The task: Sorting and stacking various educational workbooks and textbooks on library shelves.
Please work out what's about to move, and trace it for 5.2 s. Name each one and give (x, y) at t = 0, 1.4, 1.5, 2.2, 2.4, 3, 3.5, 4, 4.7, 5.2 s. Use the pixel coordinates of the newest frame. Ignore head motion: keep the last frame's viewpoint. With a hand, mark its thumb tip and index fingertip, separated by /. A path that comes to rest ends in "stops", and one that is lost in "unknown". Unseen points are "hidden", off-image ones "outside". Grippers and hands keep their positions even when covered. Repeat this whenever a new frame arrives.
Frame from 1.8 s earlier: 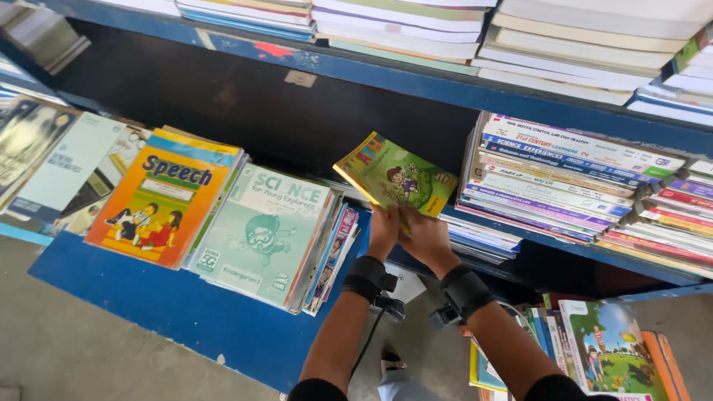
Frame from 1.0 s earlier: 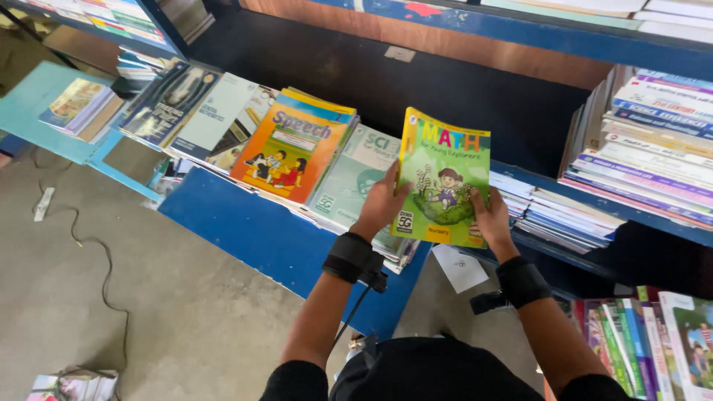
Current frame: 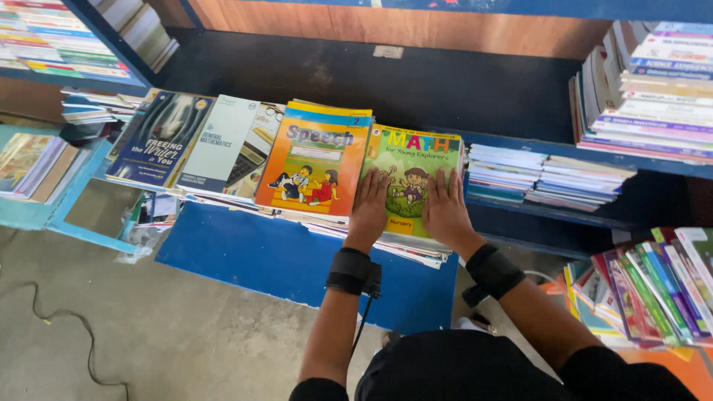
green Math for Young Explorers workbook: (412, 182) (444, 175) stops
dark red book with gold lettering: hidden hidden hidden hidden hidden outside outside outside (566, 140) (461, 178)
left hand: (379, 202)/(385, 175) (554, 178)/(567, 157) (580, 164)/(595, 143) (679, 48)/(677, 14) (684, 34)/(670, 6) (649, 46)/(682, 13) (671, 61)/outside (625, 112)/(657, 97) (508, 160)/(499, 124) (413, 180)/(390, 145)
right hand: (427, 203)/(433, 177) (589, 170)/(588, 149) (621, 155)/(622, 131) outside outside outside outside outside (603, 173)/(609, 168) (500, 222)/(498, 214)

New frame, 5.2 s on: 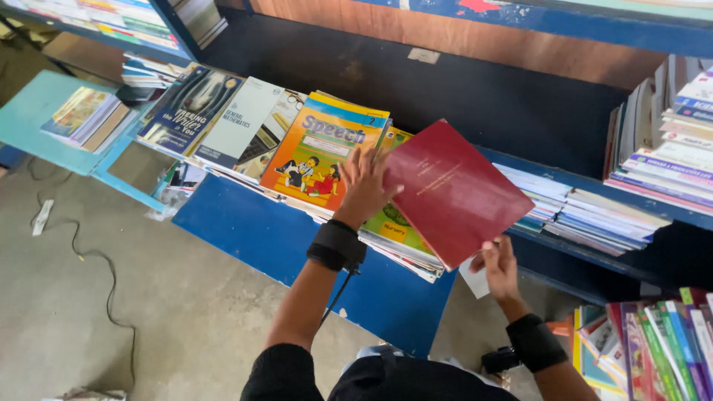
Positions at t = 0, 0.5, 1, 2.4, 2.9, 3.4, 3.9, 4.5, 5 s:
dark red book with gold lettering: (451, 193) (445, 181) (448, 194) (417, 180) (413, 177) (421, 179) (432, 170) (433, 158) (428, 157)
left hand: (402, 187)/(385, 150) (400, 218)/(384, 156) (401, 215)/(383, 155) (392, 188)/(378, 159) (390, 184)/(380, 159) (384, 255)/(408, 213) (391, 245)/(409, 236) (403, 230)/(414, 216) (420, 237)/(411, 200)
right hand: (485, 244)/(486, 235) (496, 194)/(521, 169) (495, 213)/(518, 227) (436, 231)/(468, 202) (433, 227)/(458, 193) (406, 262)/(412, 209) (422, 251)/(411, 207) (423, 245)/(417, 194) (413, 237)/(421, 192)

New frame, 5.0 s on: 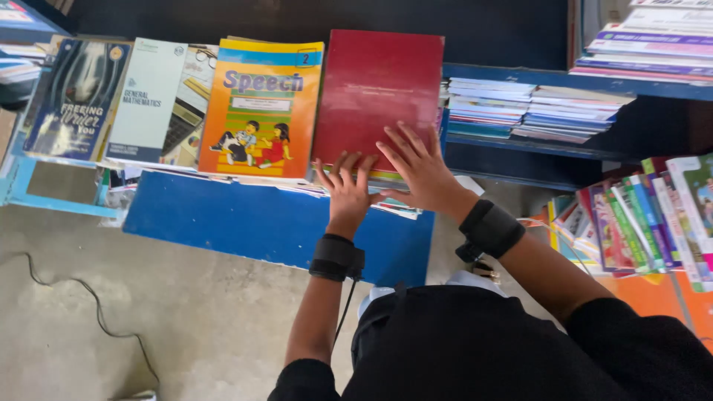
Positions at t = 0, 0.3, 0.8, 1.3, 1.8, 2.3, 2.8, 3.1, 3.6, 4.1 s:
light blue Global Mathematics 5 book: hidden hidden outside outside outside outside (590, 115) (509, 203) (422, 257) (379, 247)
left hand: (390, 191)/(370, 155) (445, 169)/(434, 140) (621, 82)/(647, 43) outside outside (682, 35)/outside (515, 128)/(488, 88) (455, 209)/(446, 179) (380, 258)/(374, 236) (364, 289)/(358, 238)
right hand: (384, 195)/(379, 145) (441, 183)/(440, 141) (645, 91)/(670, 38) outside outside outside (635, 148)/(649, 132) (547, 228)/(563, 211) (462, 285)/(477, 259) (420, 261)/(436, 221)

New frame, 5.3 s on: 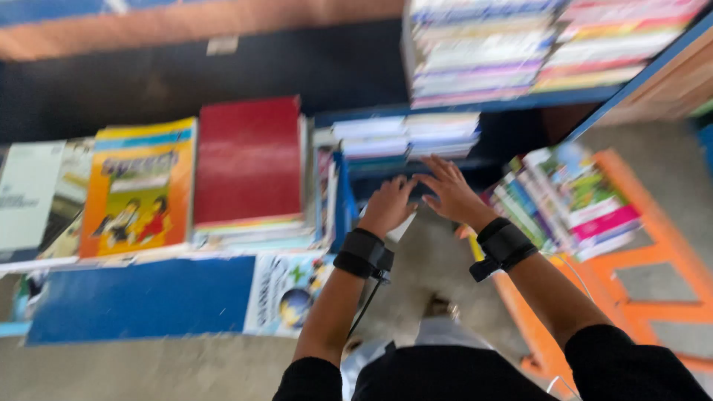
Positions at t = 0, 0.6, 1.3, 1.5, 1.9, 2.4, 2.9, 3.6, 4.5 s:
yellow Writing workbook: hidden outside outside outside outside outside outside (444, 2) outside
left hand: (415, 208)/(414, 180) (463, 28)/outside outside (431, 10)/outside (432, 22)/outside (434, 34)/outside outside (421, 22)/outside (399, 8)/outside
right hand: (425, 198)/(415, 178) (487, 22)/outside outside outside (502, 28)/outside (506, 25)/outside (493, 35)/outside (500, 34)/outside (496, 21)/outside

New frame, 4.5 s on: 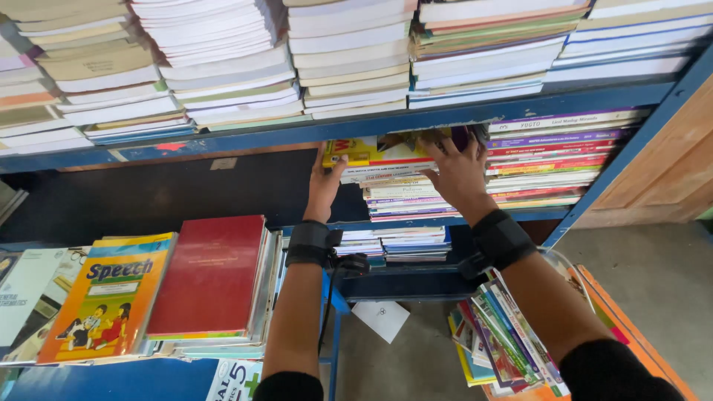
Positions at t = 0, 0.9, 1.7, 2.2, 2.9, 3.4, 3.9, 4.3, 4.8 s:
yellow Writing workbook: (390, 148) (349, 245) outside outside (248, 392) (250, 389) (251, 392) (240, 390) (240, 390)
left hand: (345, 158)/(324, 141) (318, 240)/(308, 214) outside outside outside/(229, 376) outside/(227, 378) outside/(235, 373) (313, 394)/(315, 358) (398, 329)/(399, 298)
right hand: (423, 172)/(423, 138) (429, 245)/(446, 223) outside outside outside/(312, 384) outside/(311, 385) outside/(308, 381) outside/(332, 362) (405, 354)/(411, 311)

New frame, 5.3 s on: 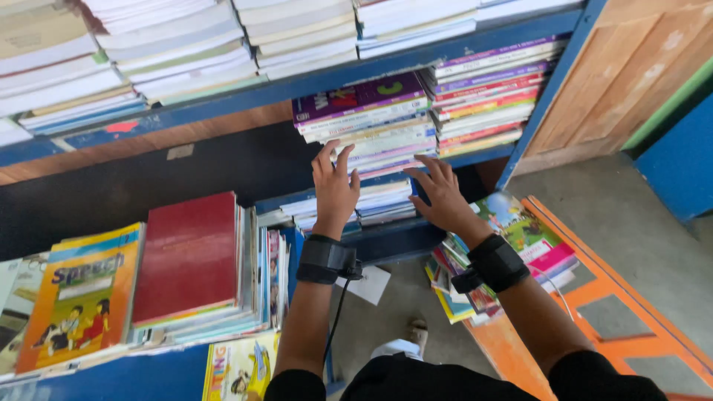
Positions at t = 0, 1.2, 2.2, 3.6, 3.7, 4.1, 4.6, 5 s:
purple Writing ABC workbook: (359, 96) (367, 131) (335, 322) (247, 367) (246, 368) (240, 368) (238, 372) (231, 379)
left hand: (355, 173)/(352, 147) (356, 189)/(345, 173) (300, 363)/(297, 345) outside/(240, 380) outside/(241, 382) outside/(237, 383) outside/(236, 382) (301, 368)/(296, 341)
right hand: (411, 204)/(406, 173) (434, 130)/(424, 133) (398, 317)/(391, 327) outside/(286, 376) outside/(284, 378) outside/(283, 375) outside/(282, 375) (326, 383)/(320, 347)

